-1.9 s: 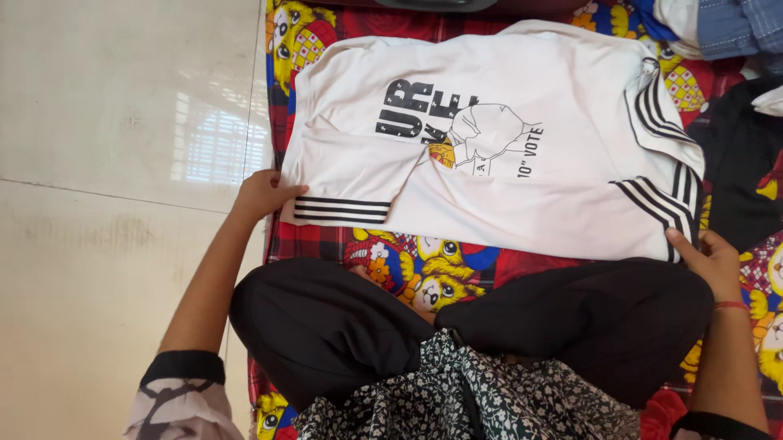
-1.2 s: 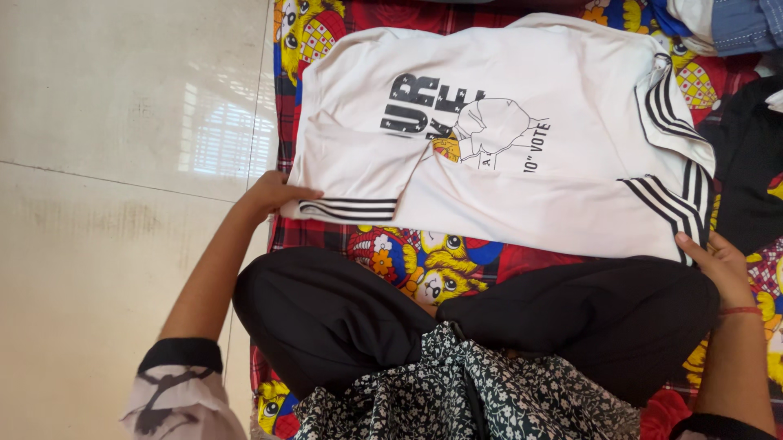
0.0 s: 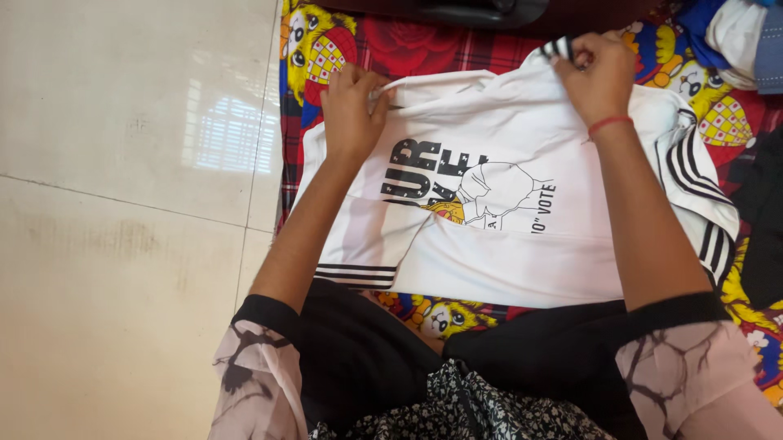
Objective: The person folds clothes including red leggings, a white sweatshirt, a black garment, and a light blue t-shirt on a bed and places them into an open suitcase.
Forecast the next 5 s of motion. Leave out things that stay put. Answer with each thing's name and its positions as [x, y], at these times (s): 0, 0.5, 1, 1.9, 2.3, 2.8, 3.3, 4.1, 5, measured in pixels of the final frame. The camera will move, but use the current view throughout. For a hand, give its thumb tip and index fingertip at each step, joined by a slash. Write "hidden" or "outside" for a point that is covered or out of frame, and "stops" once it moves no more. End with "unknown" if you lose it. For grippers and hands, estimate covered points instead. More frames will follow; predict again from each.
white printed shirt with black-striped trim: [502, 189] [540, 180] [512, 197] [506, 217] [491, 214] [516, 210] [519, 210] [519, 211] [526, 203]
left hand: [389, 93]/[384, 84] [343, 57]/[409, 91] [361, 121]/[351, 81] [344, 207]/[316, 166] [344, 135]/[316, 119] [342, 136]/[317, 122] [341, 140]/[328, 124] [311, 117]/[298, 113] [363, 180]/[363, 162]
right hand: [557, 62]/[573, 59] [447, 188]/[440, 177] [634, 164]/[665, 157] [682, 229]/[670, 219] [495, 176]/[498, 154] [408, 255]/[423, 232] [436, 260]/[442, 230] [442, 293]/[436, 276] [451, 164]/[449, 162]

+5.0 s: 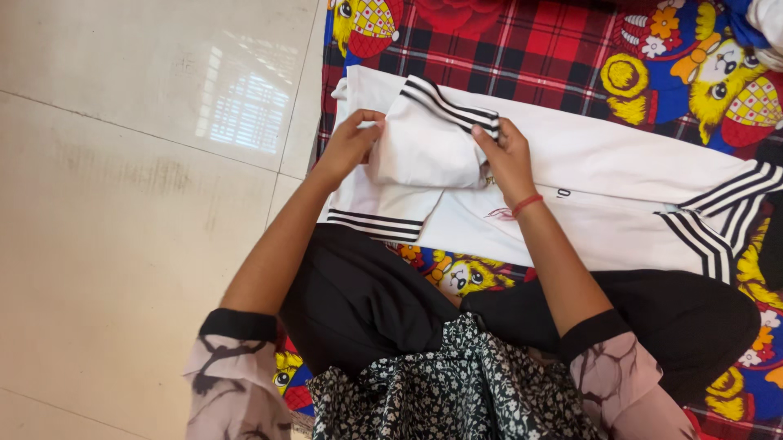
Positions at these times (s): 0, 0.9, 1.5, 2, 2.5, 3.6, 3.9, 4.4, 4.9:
white printed shirt with black-striped trim: [544, 181] [529, 183] [530, 194] [536, 195] [534, 202] [543, 162] [531, 158] [521, 164] [514, 163]
left hand: [387, 140]/[387, 124] [400, 162]/[386, 105] [409, 186]/[393, 114] [380, 131]/[356, 99] [364, 110]/[338, 89] [388, 147]/[379, 123] [361, 147]/[361, 127] [345, 136]/[334, 109] [355, 102]/[340, 92]
right hand: [478, 130]/[475, 129] [430, 150]/[452, 105] [702, 210]/[763, 197] [720, 214]/[729, 221] [725, 199]/[738, 188] [658, 180]/[681, 164] [521, 197]/[527, 184] [389, 148]/[390, 136] [427, 73]/[425, 78]

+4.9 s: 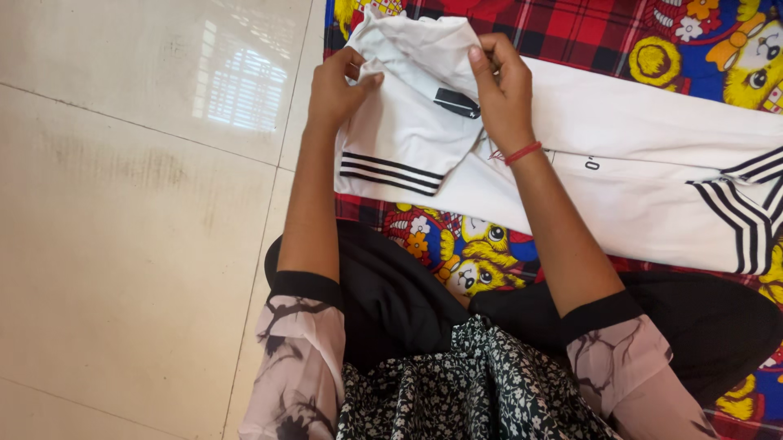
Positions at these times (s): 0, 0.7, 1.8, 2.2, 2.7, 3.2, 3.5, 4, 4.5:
white printed shirt with black-striped trim: [557, 153] [555, 158] [558, 160] [557, 162] [558, 162] [557, 165] [554, 164] [492, 143] [491, 141]
left hand: [382, 85]/[365, 73] [374, 70]/[364, 59] [464, 155]/[460, 92] [464, 156]/[459, 93] [463, 156]/[459, 94] [469, 157]/[462, 94] [522, 205]/[534, 149] [530, 125]/[546, 132] [547, 172]/[564, 117]
right hand: [470, 52]/[465, 57] [405, 166]/[398, 154] [763, 186]/outside [745, 176]/[766, 179] [739, 164]/[759, 171] [729, 192]/outside [740, 196]/[768, 205] [573, 160]/[617, 121] [574, 186]/[582, 145]

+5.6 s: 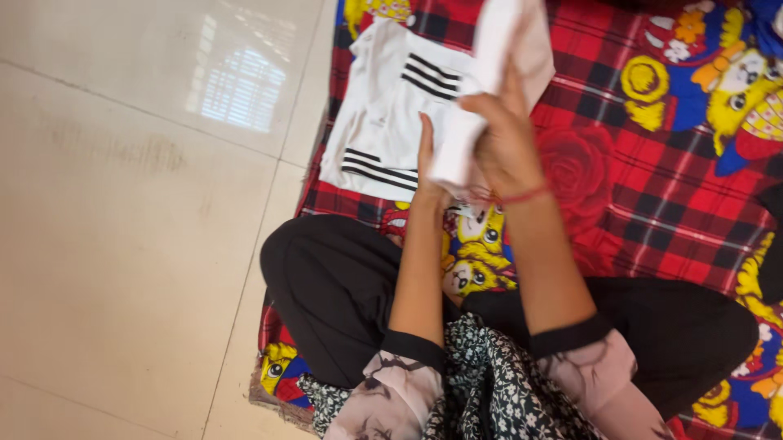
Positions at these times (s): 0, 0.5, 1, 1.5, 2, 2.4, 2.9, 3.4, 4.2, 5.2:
white printed shirt with black-striped trim: [447, 108] [411, 92] [402, 98] [542, 99] [537, 137] [534, 142] [525, 144] [538, 135] [530, 144] outside
left hand: [425, 120]/[475, 111] [352, 171]/[356, 169] [357, 127]/[346, 125] [444, 141]/[460, 123] [463, 178]/[441, 168] [445, 191]/[431, 164] [475, 50]/[465, 76] [469, 89]/[446, 101] [449, 201]/[433, 171] unknown
right hand: [468, 105]/[488, 47] [344, 110]/[365, 67] [430, 59]/[440, 40] [610, 124]/[619, 97] [589, 202]/[596, 204] [580, 217]/[595, 207] [624, 80]/[616, 98] [633, 100]/[641, 111] [570, 209]/[576, 202] outside

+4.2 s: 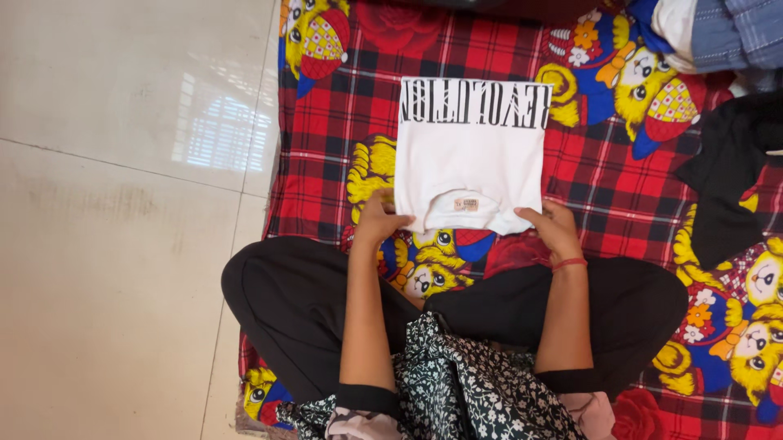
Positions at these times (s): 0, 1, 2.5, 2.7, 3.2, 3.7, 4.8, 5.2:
white printed shirt with black-striped trim: [471, 154] outside outside outside outside hidden hidden hidden
black leggings: [728, 171] [728, 171] outside [547, 199] [457, 217] [468, 203] [478, 220] [483, 205]
right hand: [518, 209]/[525, 202] outside [716, 176]/[712, 181] [440, 351]/[429, 344] [524, 241]/[541, 198] [564, 206]/[574, 187] [557, 187]/[569, 177] [571, 147]/[588, 154]

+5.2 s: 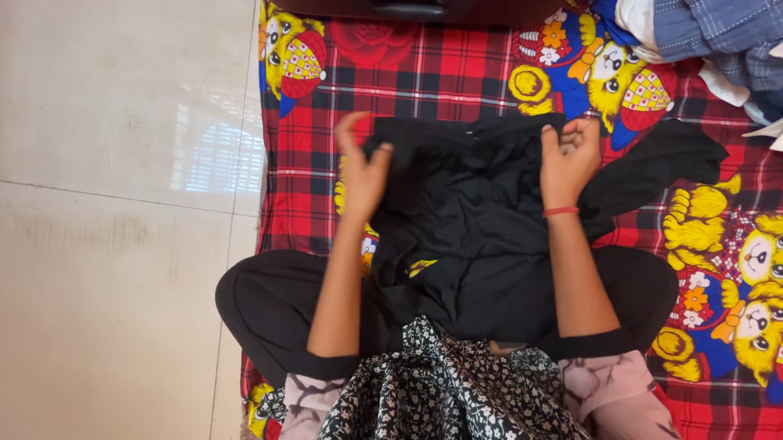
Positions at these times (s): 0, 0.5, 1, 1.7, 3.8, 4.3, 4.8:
black leggings: [471, 196] [473, 181] [458, 184] [457, 208] [622, 222] [650, 253] [499, 147]
left hand: [386, 149]/[364, 120] [361, 120]/[340, 98] [402, 116]/[372, 102] [411, 178]/[401, 154] [549, 259]/[564, 223] [592, 242]/[598, 216] [280, 148]/[273, 116]
right hand: [544, 127]/[561, 132] [581, 137]/[592, 123] [525, 171]/[510, 134] [489, 185]/[469, 169] unknown

